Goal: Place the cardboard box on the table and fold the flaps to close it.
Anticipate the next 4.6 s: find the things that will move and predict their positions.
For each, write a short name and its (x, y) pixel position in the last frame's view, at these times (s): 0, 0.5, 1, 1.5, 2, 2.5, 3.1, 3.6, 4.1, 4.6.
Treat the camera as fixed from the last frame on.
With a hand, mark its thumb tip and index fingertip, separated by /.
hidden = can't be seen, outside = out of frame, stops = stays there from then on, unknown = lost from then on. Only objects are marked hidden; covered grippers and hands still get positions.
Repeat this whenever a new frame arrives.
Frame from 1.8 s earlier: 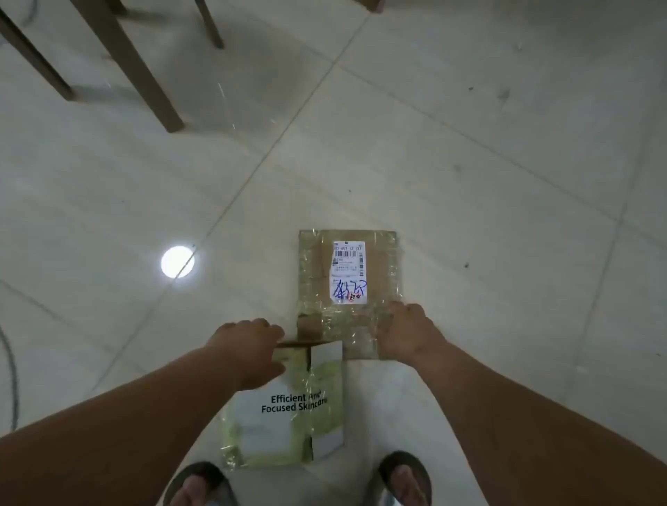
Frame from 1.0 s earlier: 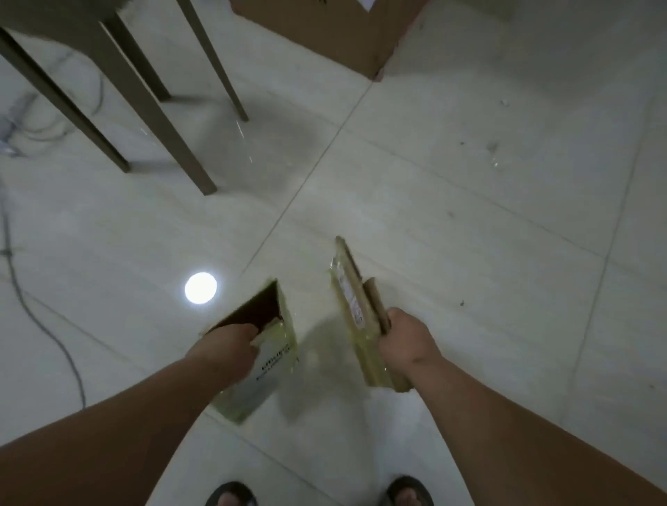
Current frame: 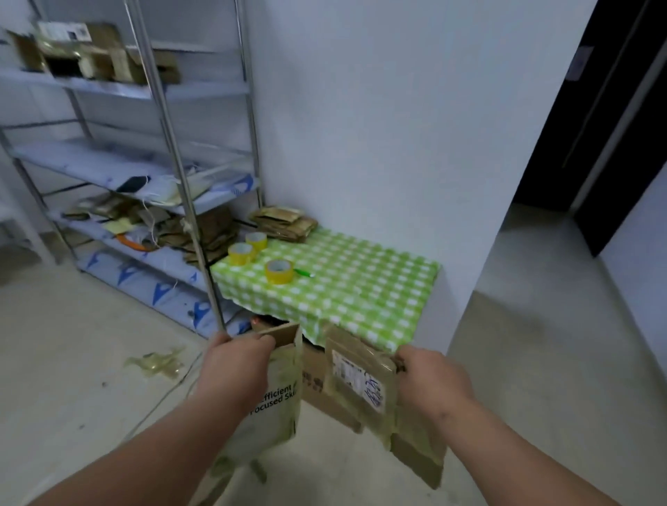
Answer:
brown cardboard box with shipping label: (377, 402) (351, 248) (331, 216) (333, 215) (327, 215) (333, 215) (345, 223) stops
flattened yellow-white skincare box: (266, 402) (283, 256) (275, 201) (286, 190) (290, 204) stops
left hand: (249, 356)/(271, 347) (267, 228)/(278, 227) (261, 183)/(266, 181) (268, 176)/(271, 175) (273, 194)/(274, 191) (299, 202)/(296, 199) (333, 204)/(327, 214) (335, 214)/(327, 218) (329, 209)/(324, 216) (326, 214)/(324, 213)
right hand: (408, 370)/(400, 369) (371, 238)/(367, 237) (347, 208)/(346, 205) (345, 208)/(344, 207) (339, 212)/(338, 209) (345, 210)/(343, 209) (361, 221)/(356, 218) (369, 226)/(381, 224) (368, 230)/(379, 224) (362, 229)/(373, 223)

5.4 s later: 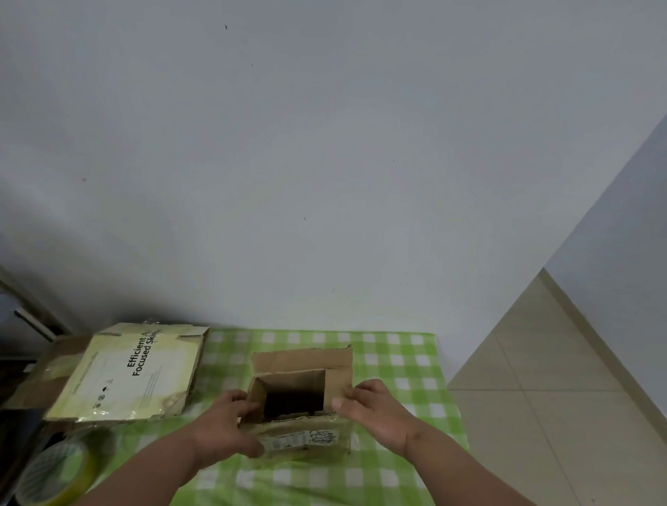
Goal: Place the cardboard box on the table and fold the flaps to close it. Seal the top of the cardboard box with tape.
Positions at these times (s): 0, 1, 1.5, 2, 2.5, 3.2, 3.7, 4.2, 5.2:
brown cardboard box with shipping label: (300, 407) (301, 415) (298, 415) (296, 411) (314, 400) (298, 411) stops
yellow packing tape roll: outside outside outside outside outside outside (194, 488) (235, 476) (341, 389)
left hand: (269, 453)/(263, 406) (262, 402)/(266, 374) (257, 394)/(263, 381) (238, 401)/(246, 387) (142, 486)/(143, 461) outside outside/(121, 500) (182, 491)/(186, 492) (243, 388)/(241, 393)
right hand: (330, 395)/(336, 389) (339, 401)/(337, 386) (342, 403)/(330, 394) (341, 402)/(331, 389) (243, 434)/(236, 432) outside outside outside (354, 417)/(370, 405)

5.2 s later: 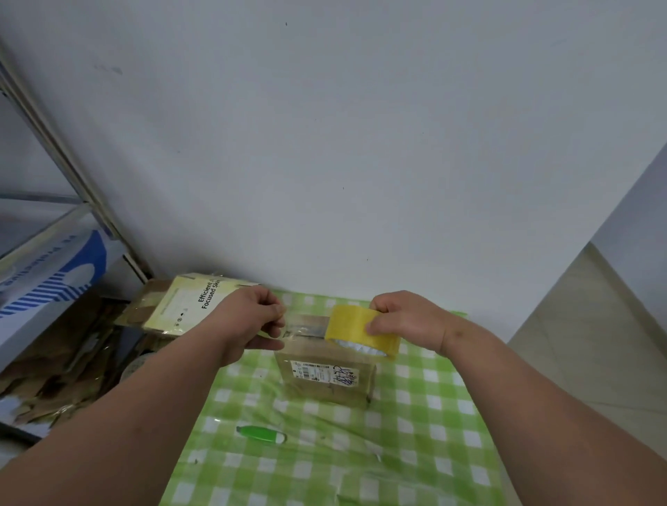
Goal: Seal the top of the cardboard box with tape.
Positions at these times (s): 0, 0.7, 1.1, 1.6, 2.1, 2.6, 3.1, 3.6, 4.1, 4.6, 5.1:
yellow packing tape roll: (362, 331) (403, 336) (415, 343) (419, 357) (412, 365) (403, 370) (399, 369) (391, 367) (389, 369) (387, 370) (391, 379)
left hand: (281, 308)/(279, 310) (266, 311)/(266, 312) (269, 316)/(270, 317) (269, 323)/(270, 326) (270, 329)/(271, 332) (279, 334)/(282, 334) (286, 322)/(285, 331) (296, 319)/(287, 326) (298, 317)/(290, 327) (295, 311)/(277, 322) (288, 316)/(289, 329)
right hand: (363, 329)/(380, 330) (378, 306)/(396, 315) (398, 311)/(413, 324) (396, 322)/(404, 337) (392, 329)/(400, 343) (385, 333)/(395, 349) (385, 333)/(395, 351) (366, 328)/(390, 353) (367, 330)/(387, 353) (367, 330)/(387, 353) (377, 336)/(388, 361)

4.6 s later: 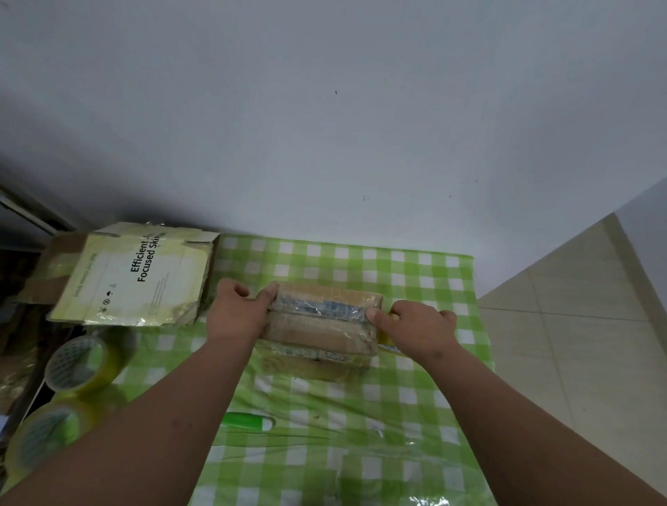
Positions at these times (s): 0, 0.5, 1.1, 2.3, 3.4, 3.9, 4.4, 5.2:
brown cardboard box with shipping label: (320, 328) (323, 331) (326, 316) (320, 312) (320, 317) (329, 319) stops
yellow packing tape roll: (389, 336) (395, 350) (394, 389) (359, 412) (351, 420) (353, 417) (350, 414) (351, 430)
green utility knife: (246, 421) (246, 421) (246, 421) (246, 421) (246, 421) (246, 421) (277, 416) (338, 405)
left hand: (272, 281)/(248, 295) (263, 289)/(266, 301) (277, 285)/(271, 263) (325, 372)/(340, 317) (338, 374)/(333, 317) (273, 368)/(268, 340) (253, 426)/(258, 412) (326, 410)/(335, 395)
right hand: (370, 303)/(394, 329) (383, 310)/(398, 341) (372, 349)/(376, 330) (356, 393)/(362, 350) (354, 427)/(360, 381) (356, 419)/(356, 379) (353, 415)/(362, 385) (335, 427)/(329, 404)

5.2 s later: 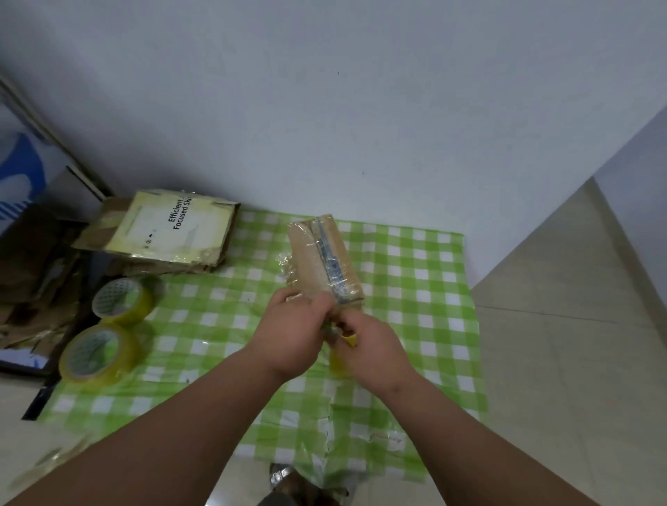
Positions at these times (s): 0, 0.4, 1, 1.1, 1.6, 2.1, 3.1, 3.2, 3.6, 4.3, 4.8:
brown cardboard box with shipping label: (324, 264) (324, 264) (324, 264) (324, 264) (324, 264) (324, 264) (324, 264) (324, 264) (324, 264) (337, 264) (342, 263)
yellow packing tape roll: (341, 357) (341, 357) (341, 357) (341, 357) (347, 344) (343, 349) (337, 361) (329, 362) (329, 360) (319, 353) (316, 339)
green utility knife: (332, 328) (332, 330) (382, 320) (381, 320) (366, 317) (355, 314) (364, 313) (385, 309) (375, 336) (382, 351) (382, 351)
left hand: (321, 323)/(329, 310) (321, 320)/(326, 313) (321, 316)/(312, 312) (332, 329)/(320, 322) (347, 332)/(338, 314) (342, 333)/(340, 319) (330, 332)/(335, 326) (322, 332)/(327, 327) (325, 331)/(324, 328) (324, 309)/(319, 316) (313, 300)/(308, 309)
right hand: (327, 333)/(324, 318) (351, 334)/(344, 332) (392, 324)/(393, 323) (390, 322)/(390, 320) (364, 321)/(368, 315) (353, 310)/(360, 310) (368, 304)/(374, 308) (380, 306)/(387, 312) (387, 341)/(371, 322) (350, 312)/(349, 280) (370, 308)/(370, 273)

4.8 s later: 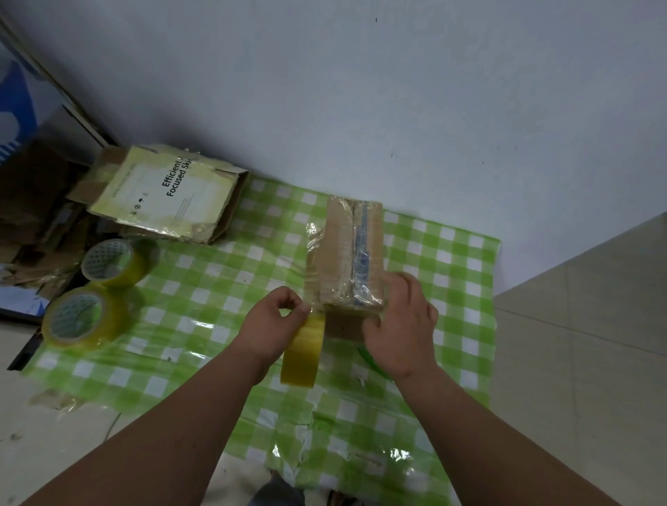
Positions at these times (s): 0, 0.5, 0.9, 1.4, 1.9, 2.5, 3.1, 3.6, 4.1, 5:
yellow packing tape roll: (303, 349) (314, 342) (336, 359) (380, 369) (396, 361) (441, 330) (437, 308) (421, 310) (403, 305) (388, 305)
left hand: (307, 302)/(301, 312) (299, 297)/(299, 309) (298, 304)/(297, 314) (326, 320)/(323, 318) (313, 306)/(315, 310) (293, 291)/(291, 289) (284, 280)/(281, 281) (291, 290)/(290, 295) (314, 295)/(307, 282) (348, 310)/(335, 282)
right hand: (372, 321)/(380, 280) (302, 361)/(308, 364) (329, 350)/(343, 361) (363, 354)/(389, 372) (399, 359)/(424, 363) (437, 302)/(452, 317) (420, 278)/(449, 294) (395, 280)/(417, 299) (389, 284)/(405, 294) (359, 316)/(375, 291)

